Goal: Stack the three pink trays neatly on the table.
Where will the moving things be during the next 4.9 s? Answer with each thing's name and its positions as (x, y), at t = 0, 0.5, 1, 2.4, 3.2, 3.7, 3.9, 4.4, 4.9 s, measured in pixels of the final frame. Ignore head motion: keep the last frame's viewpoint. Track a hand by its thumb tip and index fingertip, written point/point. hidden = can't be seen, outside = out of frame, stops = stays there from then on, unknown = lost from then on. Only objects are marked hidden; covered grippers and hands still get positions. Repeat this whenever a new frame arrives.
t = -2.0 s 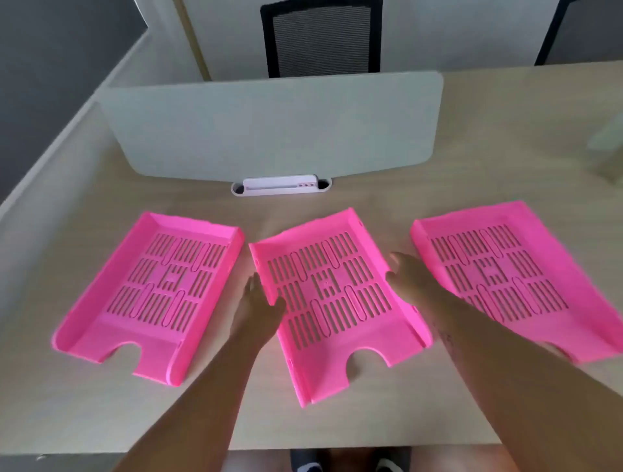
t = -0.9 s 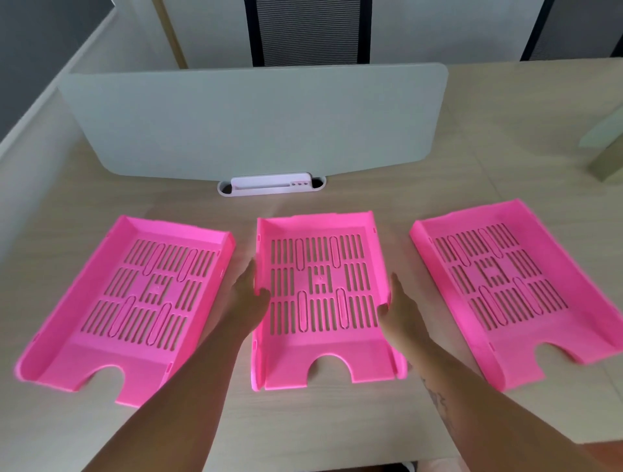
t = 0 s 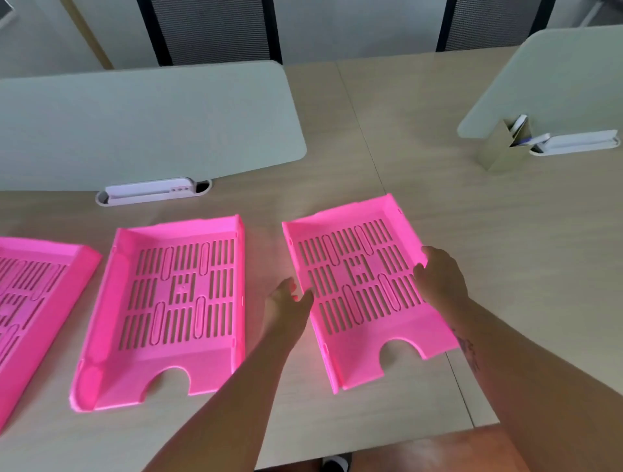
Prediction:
pink slotted paper tray: (360, 280) (339, 261) (175, 275) (157, 295) (160, 292) (165, 286) stops
left hand: (312, 290)/(295, 279) (270, 278)/(272, 282) (73, 280)/(87, 285) (60, 331)/(81, 339) (62, 326)/(91, 336) (51, 315)/(67, 337) outside outside outside
right hand: (424, 263)/(424, 248) (422, 255)/(410, 250) (253, 266)/(251, 267) (211, 307)/(221, 306) (209, 307)/(215, 341) (201, 285)/(228, 288) (156, 267)/(177, 249) outside (25, 344)/(28, 339)

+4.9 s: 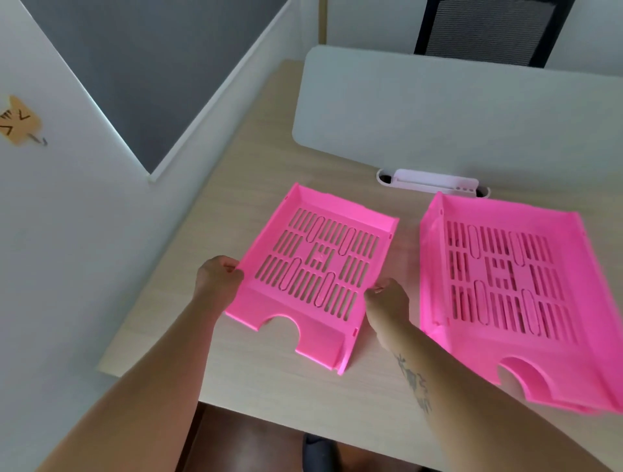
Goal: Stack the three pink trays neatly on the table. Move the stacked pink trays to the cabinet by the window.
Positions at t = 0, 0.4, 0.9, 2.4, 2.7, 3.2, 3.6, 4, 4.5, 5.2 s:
pink slotted paper tray: (490, 298) (490, 298) (490, 298) (490, 298) (490, 298) (490, 298) (491, 303) (486, 297) (514, 319) outside
pink slotted paper tray: (506, 284) (506, 284) (506, 284) (506, 284) (506, 284) (506, 284) (506, 286) (502, 279) (535, 287) outside
pink slotted paper tray: (314, 266) (327, 216) (517, 236) (525, 270) (529, 270) (537, 271) (533, 271) (525, 263) (582, 249) outside
left hand: (232, 273)/(239, 266) (233, 224)/(239, 218) (434, 249)/(445, 257) (470, 284)/(473, 296) (472, 286)/(472, 297) (476, 291)/(470, 297) (481, 332)/(471, 323) (465, 330)/(451, 320) (517, 277)/(494, 287) unknown
right hand: (374, 297)/(370, 292) (396, 240)/(400, 233) outside outside/(615, 298) outside/(611, 303) outside/(618, 328) outside/(592, 359) (617, 362)/(590, 353) outside unknown

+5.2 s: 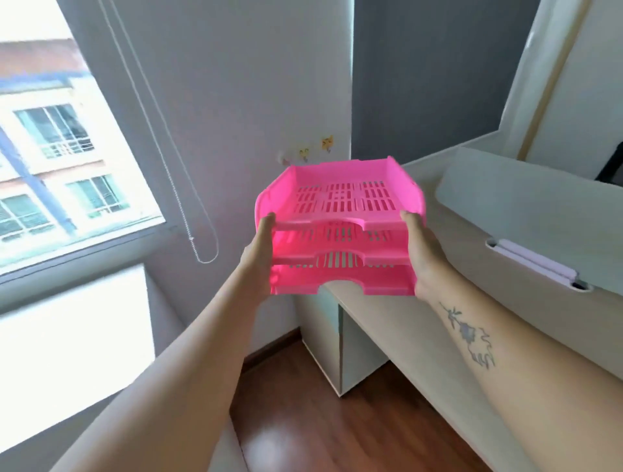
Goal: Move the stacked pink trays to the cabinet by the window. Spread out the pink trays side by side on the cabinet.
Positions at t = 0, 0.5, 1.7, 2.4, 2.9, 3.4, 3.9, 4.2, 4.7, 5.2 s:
pink slotted paper tray: (341, 265) (61, 337) outside outside stops
pink slotted paper tray: (341, 236) (47, 302) outside outside outside outside outside outside outside (53, 304)
pink slotted paper tray: (341, 200) (39, 258) outside outside outside outside stops
left hand: (276, 216)/(290, 229) outside outside outside outside outside outside outside outside outside
right hand: (405, 211)/(390, 230) (77, 259)/(106, 279) outside outside outside outside outside outside outside (107, 297)/(112, 292)

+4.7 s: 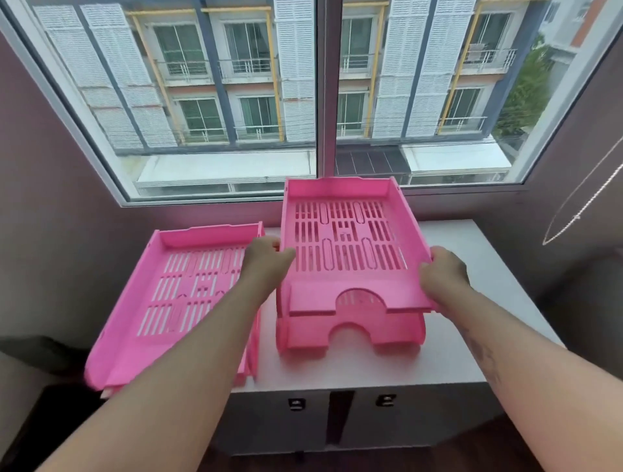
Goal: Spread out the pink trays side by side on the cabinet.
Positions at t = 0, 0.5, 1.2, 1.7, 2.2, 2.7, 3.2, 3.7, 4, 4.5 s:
pink slotted paper tray: (347, 290) (347, 290) (343, 274) (338, 271) (333, 267) stops
pink slotted paper tray: (348, 241) (478, 249) (468, 281) (454, 267) (446, 262) stops
pink slotted paper tray: (195, 295) (195, 295) (195, 295) (195, 295) (195, 295) (195, 295) (201, 291) (215, 268) stops
left hand: (289, 254)/(281, 258) (425, 258)/(420, 262) (391, 310)/(372, 291) (381, 314)/(371, 290) (376, 309)/(366, 285) (311, 283)/(295, 265) (235, 319)/(232, 295) (252, 295)/(243, 274) (255, 291)/(245, 272) (279, 285)/(264, 265)
right hand: (434, 267)/(421, 263) (600, 278)/(579, 268) (497, 316)/(490, 282) (458, 308)/(450, 281) (449, 300)/(441, 274) (403, 257)/(404, 246) (315, 308)/(319, 282) (309, 307)/(310, 282) (311, 305)/(311, 280) (389, 285)/(402, 254)

